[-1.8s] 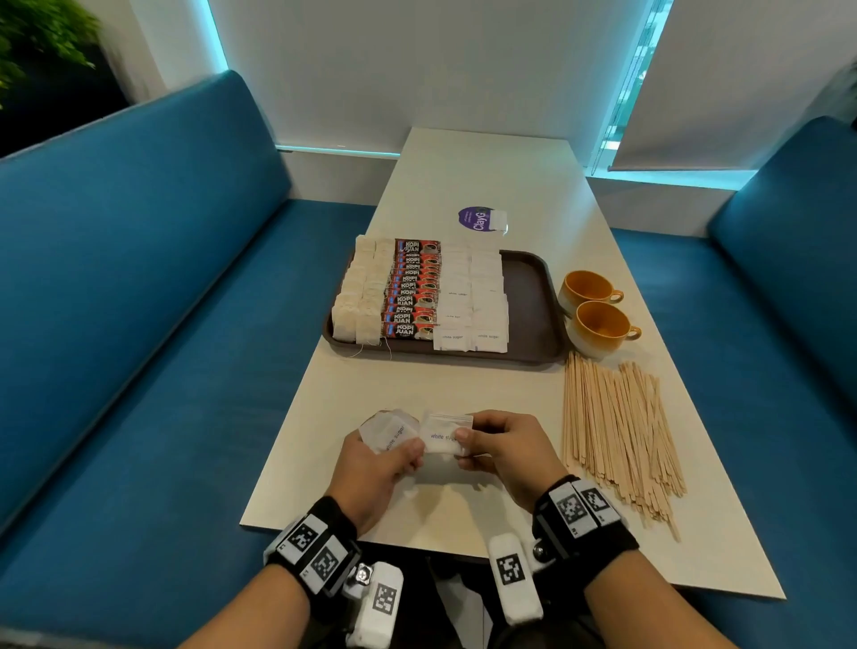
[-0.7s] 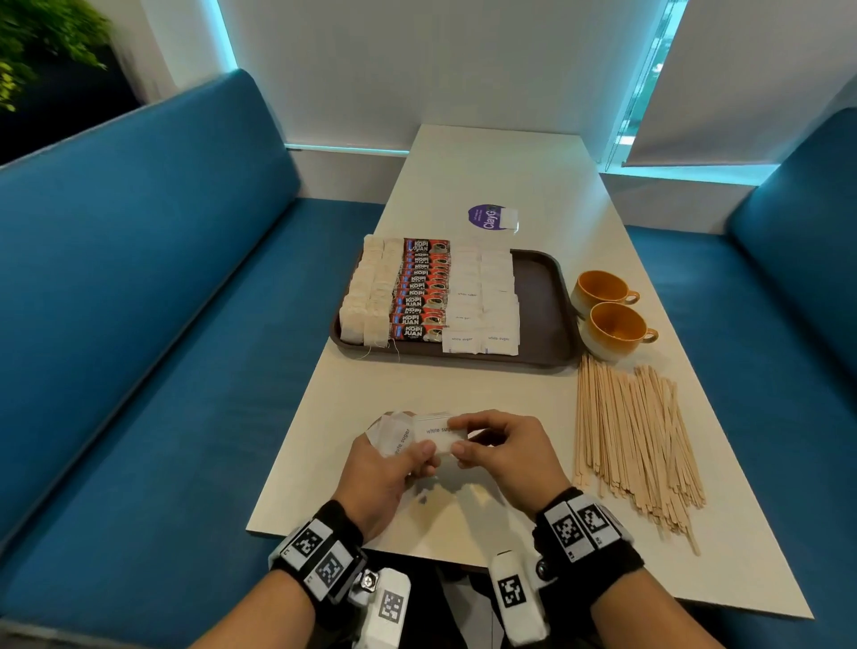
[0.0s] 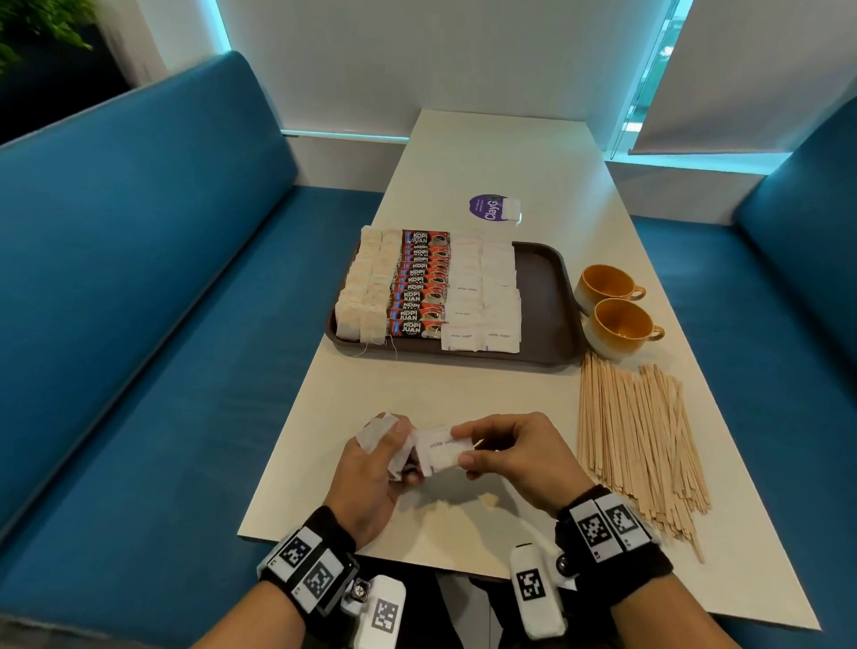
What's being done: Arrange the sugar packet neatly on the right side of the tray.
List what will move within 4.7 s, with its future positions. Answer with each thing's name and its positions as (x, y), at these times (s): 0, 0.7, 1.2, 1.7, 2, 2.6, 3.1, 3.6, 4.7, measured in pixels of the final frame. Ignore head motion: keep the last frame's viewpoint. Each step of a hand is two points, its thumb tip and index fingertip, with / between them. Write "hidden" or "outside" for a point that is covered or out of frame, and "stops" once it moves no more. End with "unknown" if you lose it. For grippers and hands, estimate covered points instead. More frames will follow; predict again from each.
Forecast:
stack of white sugar packets: (383, 439) (398, 435) (401, 430) (386, 435) (388, 438) (384, 438) (391, 442) (402, 438) (402, 433)
white sugar packet: (441, 448) (497, 341) stops
white sugar packet: hidden hidden hidden (432, 437) (447, 433) (434, 459) (458, 409) (458, 336) (456, 339)
left hand: (411, 422)/(414, 432) (412, 457)/(420, 416) (421, 443)/(431, 422) (425, 446)/(424, 428) (427, 451)/(420, 434) (421, 439)/(421, 445) (406, 449)/(422, 424) (414, 442)/(418, 415) (419, 439)/(423, 417)
right hand: (463, 462)/(457, 435) (509, 343)/(506, 338) (504, 352)/(498, 349) (452, 446)/(452, 441) (468, 440)/(467, 439) (454, 461)/(455, 445) (471, 426)/(471, 403) (470, 335)/(469, 329) (466, 378)/(466, 379)

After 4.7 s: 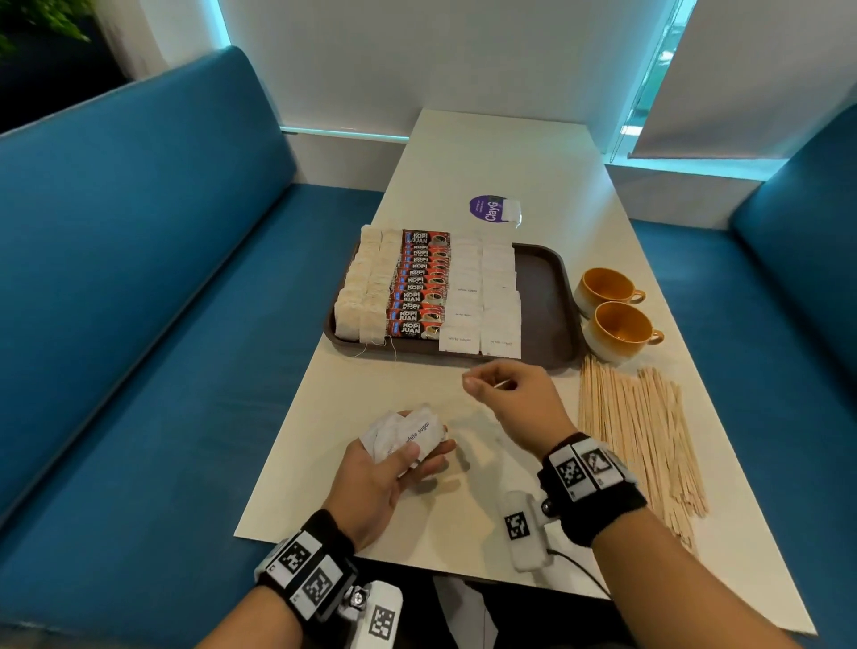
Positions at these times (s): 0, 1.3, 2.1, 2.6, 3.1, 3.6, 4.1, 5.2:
white sugar packet: hidden (443, 444) (481, 331) (456, 339) (455, 338) (463, 340) stops
white sugar packet: hidden hidden hidden hidden hidden (433, 431) (441, 460) (506, 342)
left hand: (419, 442)/(422, 419) (430, 451)/(420, 441) (408, 451)/(418, 420) (411, 441)/(414, 417) (406, 444)/(420, 421) (413, 436)/(430, 428) (416, 436)/(413, 450) (408, 452)/(419, 420)
right hand: (467, 380)/(467, 381) (462, 475)/(460, 442) (489, 338)/(491, 329) (470, 340)/(468, 335) (463, 329)/(466, 331) (448, 441)/(458, 433) (455, 478)/(448, 443) (512, 339)/(512, 333)

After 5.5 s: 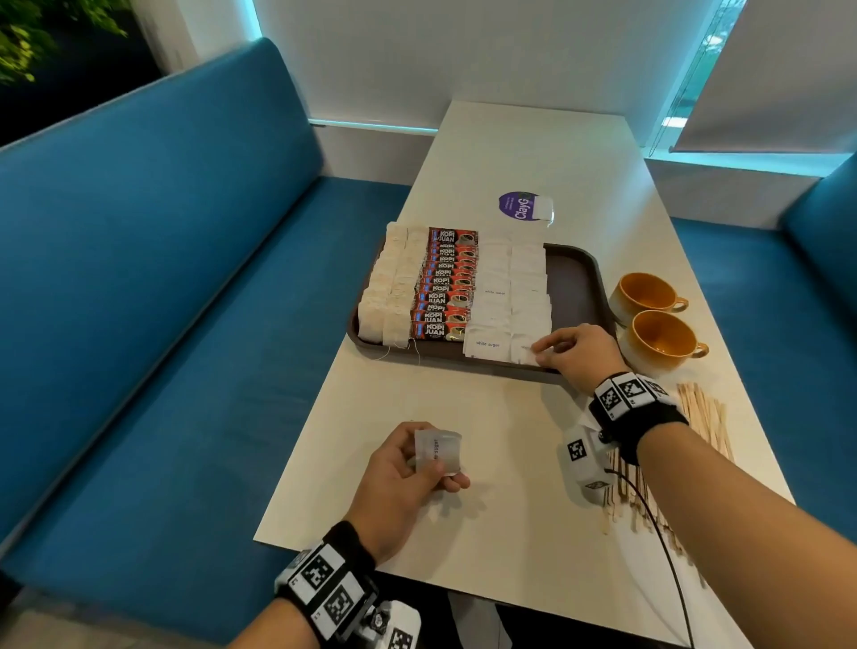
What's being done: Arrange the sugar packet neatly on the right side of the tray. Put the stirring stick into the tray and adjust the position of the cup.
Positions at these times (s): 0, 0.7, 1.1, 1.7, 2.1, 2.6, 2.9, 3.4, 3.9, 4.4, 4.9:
white sugar packet: (437, 450) (459, 455) (472, 455) (487, 344) (484, 350) (488, 347) stops
bundle of wooden stirring sticks: (699, 423) (699, 423) (699, 423) (699, 423) (699, 423) (699, 423) (699, 423) (706, 454) (676, 470) (604, 483) (573, 475)
left hand: (445, 457)/(440, 437) (449, 460)/(439, 448) (449, 462)/(454, 453) (477, 355)/(484, 334) (474, 351)/(476, 339) (475, 335)/(478, 337) (539, 377)/(541, 376) (635, 462)/(641, 424) (601, 468)/(644, 419) (545, 481)/(574, 441) (521, 475)/(536, 433)
right hand: (537, 354)/(534, 351) (480, 457)/(481, 438) (498, 478)/(493, 462) (505, 350)/(504, 336) (503, 350)/(496, 338) (512, 338)/(509, 335) (657, 379)/(652, 370) (646, 451)/(707, 454) (621, 495)/(658, 465) (579, 518)/(586, 431) (581, 508)/(571, 442)

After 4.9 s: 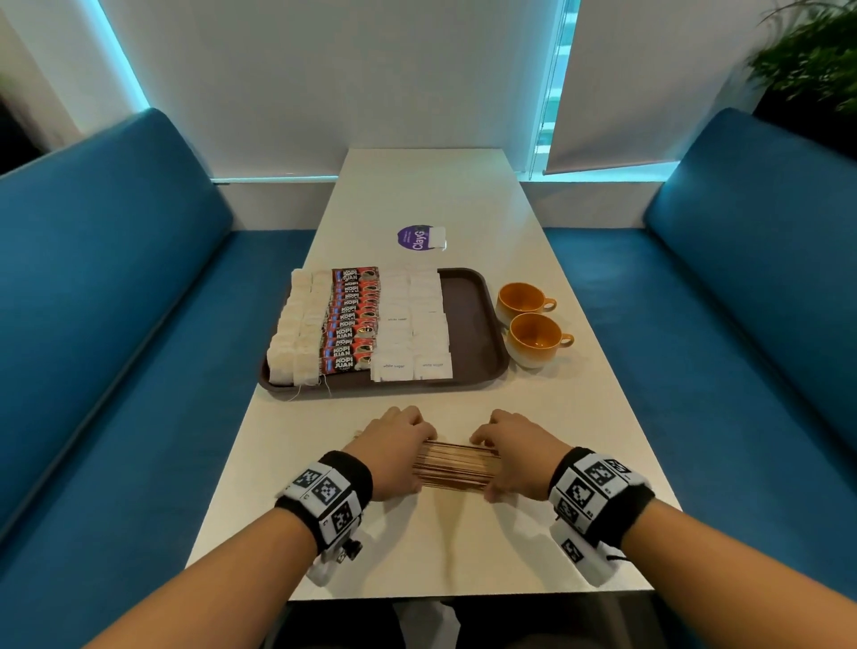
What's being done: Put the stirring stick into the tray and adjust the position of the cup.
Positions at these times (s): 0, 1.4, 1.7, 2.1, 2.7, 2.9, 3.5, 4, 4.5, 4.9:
bundle of wooden stirring sticks: (455, 466) (445, 448) (445, 449) (438, 414) (410, 404) (402, 424) (401, 407) (375, 377) (381, 363) (397, 390)
left hand: (429, 478)/(439, 438) (420, 468)/(428, 443) (418, 466)/(427, 454) (425, 442)/(430, 425) (451, 420)/(448, 385) (445, 435)/(442, 395) (448, 428)/(430, 427) (419, 379)/(415, 379) (433, 384)/(429, 369) (423, 336)/(414, 344)
right hand: (483, 495)/(471, 440) (459, 470)/(462, 452) (460, 479)/(451, 452) (458, 422)/(445, 410) (357, 339)/(378, 368) (357, 361)/(380, 392) (349, 365)/(376, 373) (424, 396)/(435, 354) (388, 430)/(376, 390) (380, 440)/(399, 436)

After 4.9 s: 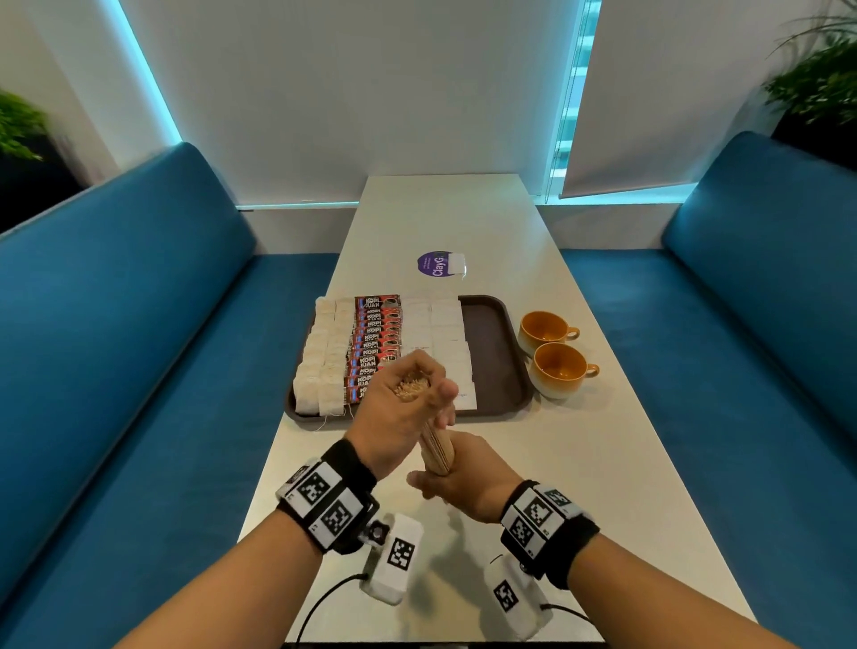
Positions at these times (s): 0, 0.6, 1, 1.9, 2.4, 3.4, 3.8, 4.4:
bundle of wooden stirring sticks: (430, 431) (443, 444) (442, 454) (489, 321) (483, 331) (484, 338) (486, 339) (471, 298)
left hand: (458, 379)/(446, 384) (484, 418)/(471, 416) (479, 386)/(459, 423) (390, 408)/(390, 401) (371, 414)/(371, 405) stops
right hand: (409, 476)/(427, 472) (413, 455)/(415, 449) (404, 454)/(412, 433) (468, 318)/(475, 323) (462, 327)/(486, 330) (487, 323)/(487, 326) (490, 320)/(489, 323) (488, 371)/(489, 377)

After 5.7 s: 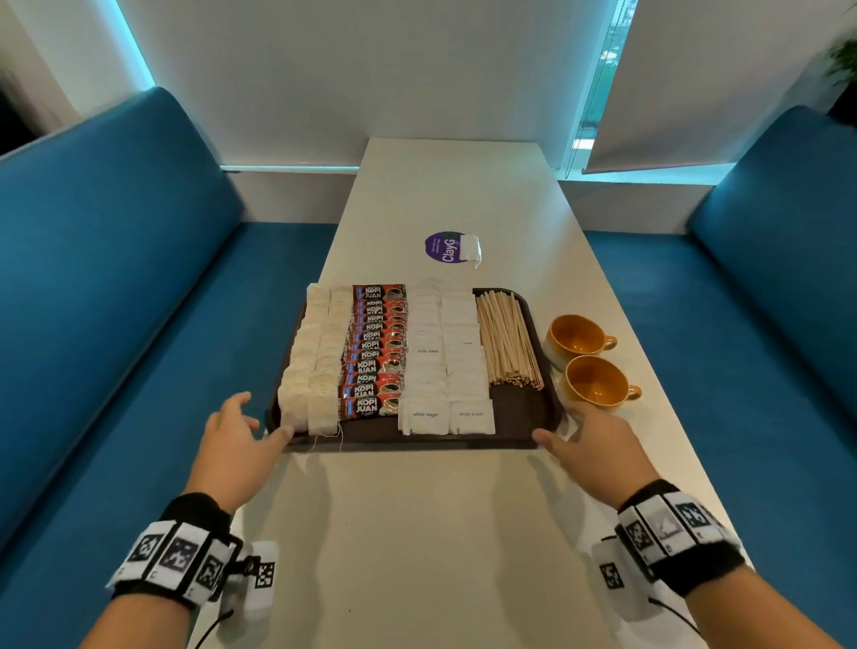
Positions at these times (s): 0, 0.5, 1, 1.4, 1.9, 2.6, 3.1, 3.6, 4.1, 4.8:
brown tray of packets: (415, 364) (412, 357) (403, 315) (403, 306) stops
orange cup: (576, 340) (576, 340) (576, 340) (576, 340) (576, 340) (573, 336) (548, 281) (533, 249) stops
orange cup: (596, 385) (596, 385) (596, 385) (596, 385) (596, 385) (575, 393) (536, 391) (537, 379) (537, 380) (539, 388)
left hand: (290, 425)/(249, 394) (306, 435)/(287, 416) (308, 380)/(290, 355) (315, 361)/(280, 336) (478, 363)/(489, 359) (561, 405)/(566, 402) (529, 414)/(534, 404) (523, 395)/(529, 387) (509, 388)/(519, 365) (390, 355)/(394, 355)
right hand: (533, 429)/(559, 408) (525, 429)/(550, 403) (499, 373)/(517, 366) (498, 371)/(520, 346) (628, 346)/(619, 348) (594, 352)/(593, 340) (562, 290)/(565, 284) (546, 255)/(549, 249) (549, 254)/(553, 239) (525, 421)/(543, 356)

